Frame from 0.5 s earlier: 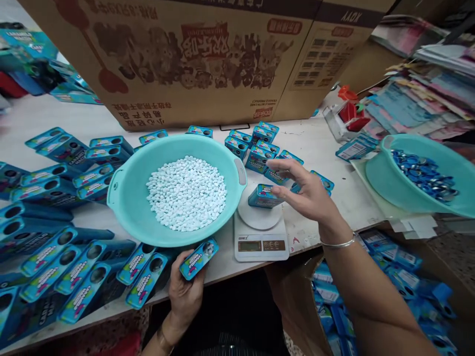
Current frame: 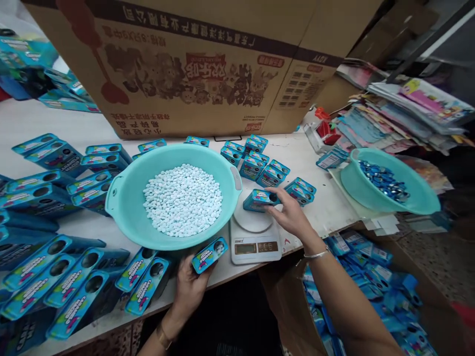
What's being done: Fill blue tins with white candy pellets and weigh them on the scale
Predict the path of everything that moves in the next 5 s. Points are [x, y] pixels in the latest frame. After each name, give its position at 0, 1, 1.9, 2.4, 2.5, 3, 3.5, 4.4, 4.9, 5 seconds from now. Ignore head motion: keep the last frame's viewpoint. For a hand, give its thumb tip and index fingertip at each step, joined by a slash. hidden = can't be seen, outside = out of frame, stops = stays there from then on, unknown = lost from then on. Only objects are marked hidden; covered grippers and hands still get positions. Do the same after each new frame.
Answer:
blue candy tin: [260, 201] [300, 216] [300, 216] [300, 216] [300, 216] [300, 216] [300, 216] [261, 205] stops
left hand: [210, 261]/[205, 255] [209, 259]/[201, 257] [211, 259]/[201, 256] [207, 279]/[189, 257] [200, 302]/[182, 276] [198, 294]/[184, 272] [199, 293]/[200, 283] [216, 259]/[200, 251] [211, 259]/[203, 256] [213, 259]/[202, 255]
right hand: [266, 208]/[266, 189] [256, 279]/[262, 280] [254, 273]/[259, 271] [290, 263]/[289, 265] [297, 263]/[293, 263] [316, 253]/[314, 253] [310, 220]/[322, 204] [266, 207]/[264, 193] [284, 202]/[278, 194] [252, 201]/[245, 192]

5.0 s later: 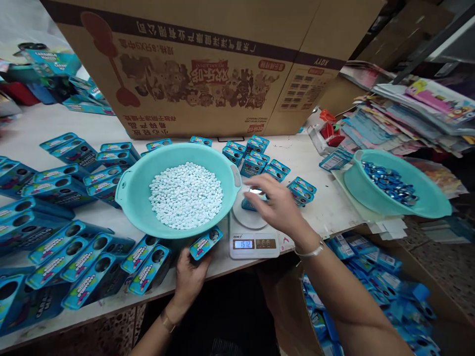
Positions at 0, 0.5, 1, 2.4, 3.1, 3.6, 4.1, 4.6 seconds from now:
blue candy tin: [254, 201] [254, 201] [254, 201] [193, 179] [266, 188] [260, 200] stops
handful of white candy pellets: hidden hidden hidden hidden [300, 186] [309, 209] [308, 204] [308, 200]
left hand: [211, 251]/[201, 247] [207, 250]/[198, 236] [205, 253]/[191, 239] [178, 182]/[194, 157] [265, 198]/[267, 181] [259, 211]/[263, 176] [237, 209]/[241, 179] [246, 210]/[250, 181]
right hand: [247, 193]/[241, 186] [165, 218]/[168, 201] [249, 186]/[248, 179] [206, 167]/[207, 168] [311, 178]/[314, 177] [308, 198]/[316, 196] [314, 189]/[315, 193] [314, 183]/[315, 190]

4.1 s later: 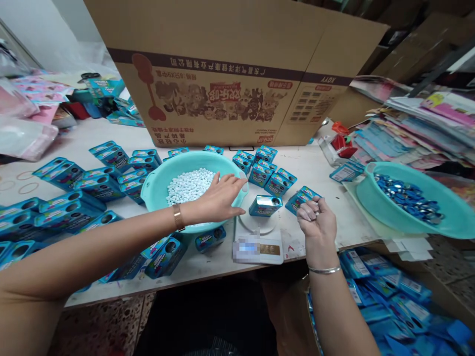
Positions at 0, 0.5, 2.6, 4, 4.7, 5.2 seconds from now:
blue candy tin: [265, 206] [265, 206] [309, 152] [297, 155] stops
blue candy tin: [210, 239] [210, 239] [210, 239] [222, 248] [269, 207] [262, 204]
handful of white candy pellets: [312, 212] [312, 208] hidden hidden hidden [321, 255]
left hand: [242, 211]/[247, 184] [251, 213]/[256, 186] [308, 170]/[311, 149] [221, 248]/[225, 244] [266, 211]/[267, 205] [216, 241]/[213, 214]

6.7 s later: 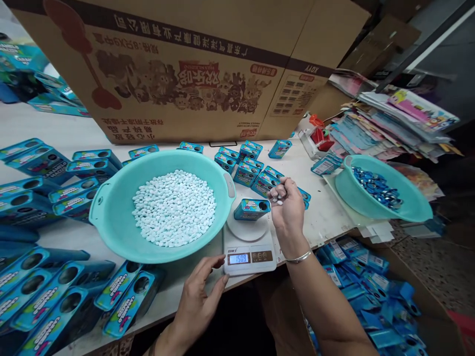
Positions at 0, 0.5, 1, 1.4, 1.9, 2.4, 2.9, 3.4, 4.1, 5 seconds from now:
blue candy tin: [252, 210] [252, 210] [252, 210] [255, 210] [295, 145] [292, 152] [283, 153] stops
blue candy tin: [288, 203] [288, 203] [288, 203] [288, 203] [288, 203] [288, 203] [294, 205] [295, 206] [267, 208] [266, 206]
handful of white candy pellets: [279, 196] hidden hidden hidden hidden hidden hidden hidden hidden [180, 190]
left hand: [224, 274]/[227, 259] [219, 278]/[221, 263] [212, 290]/[215, 265] [247, 221]/[256, 202] [297, 148]/[295, 143] [298, 165]/[300, 148] [297, 202]/[296, 201] [301, 204]/[297, 204] [264, 210]/[272, 204] [250, 231]/[260, 205]
right hand: [287, 174]/[284, 183] [301, 180]/[304, 187] [319, 223]/[323, 230] [326, 233]/[327, 238] [345, 245]/[339, 248] [345, 248]/[343, 253] [357, 262]/[361, 267] [352, 256]/[352, 260] [267, 160]/[274, 169] [164, 183]/[168, 189]

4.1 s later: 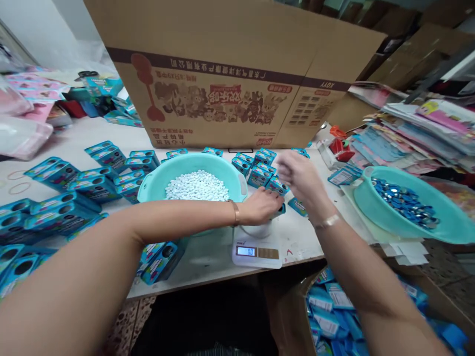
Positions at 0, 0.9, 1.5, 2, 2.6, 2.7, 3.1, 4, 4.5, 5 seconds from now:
handful of white candy pellets: hidden [202, 184] [299, 176] [298, 194] [300, 194] [297, 193] [296, 191] [304, 190] stops
left hand: [272, 209]/[279, 204] [258, 227]/[269, 205] [268, 214]/[272, 187] [273, 216]/[272, 197] stops
right hand: [274, 161]/[279, 170] [190, 178]/[192, 183] [301, 158]/[302, 168] [314, 173]/[304, 186] [314, 173]/[306, 187] [312, 172]/[304, 186] [310, 171]/[302, 186] [315, 172]/[307, 186] [314, 171]/[305, 186] [318, 171]/[308, 188]

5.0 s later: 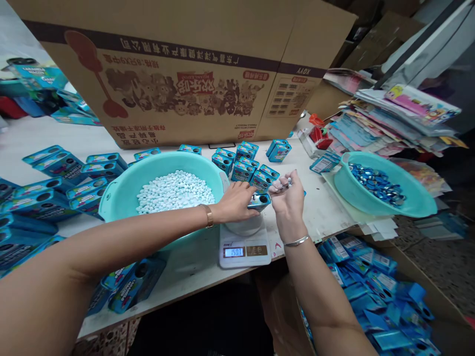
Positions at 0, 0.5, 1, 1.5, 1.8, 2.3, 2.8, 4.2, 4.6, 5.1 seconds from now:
blue candy tin: [259, 201] [259, 201] [260, 201] [262, 201] [262, 201] [258, 203] [258, 203] [262, 200] [259, 202] [294, 150]
handful of white candy pellets: [286, 184] [287, 186] [283, 188] [284, 188] [283, 189] [295, 191] [295, 191] [285, 189] [303, 191] [336, 225]
left hand: [258, 213]/[256, 195] [257, 213]/[255, 195] [257, 211]/[257, 195] [262, 215]/[267, 196] [261, 214]/[263, 197] [259, 206]/[266, 180] [254, 206]/[259, 192] [260, 208]/[267, 198] [257, 207]/[264, 184] [289, 154]/[297, 143]
right hand: [299, 163]/[290, 180] [300, 165]/[289, 182] [295, 167]/[289, 182] [296, 169]/[290, 181] [294, 171]/[290, 183] [307, 176]/[303, 185] [304, 176]/[300, 186] [304, 169]/[292, 184] [321, 174]/[312, 189] [347, 214]/[343, 223]

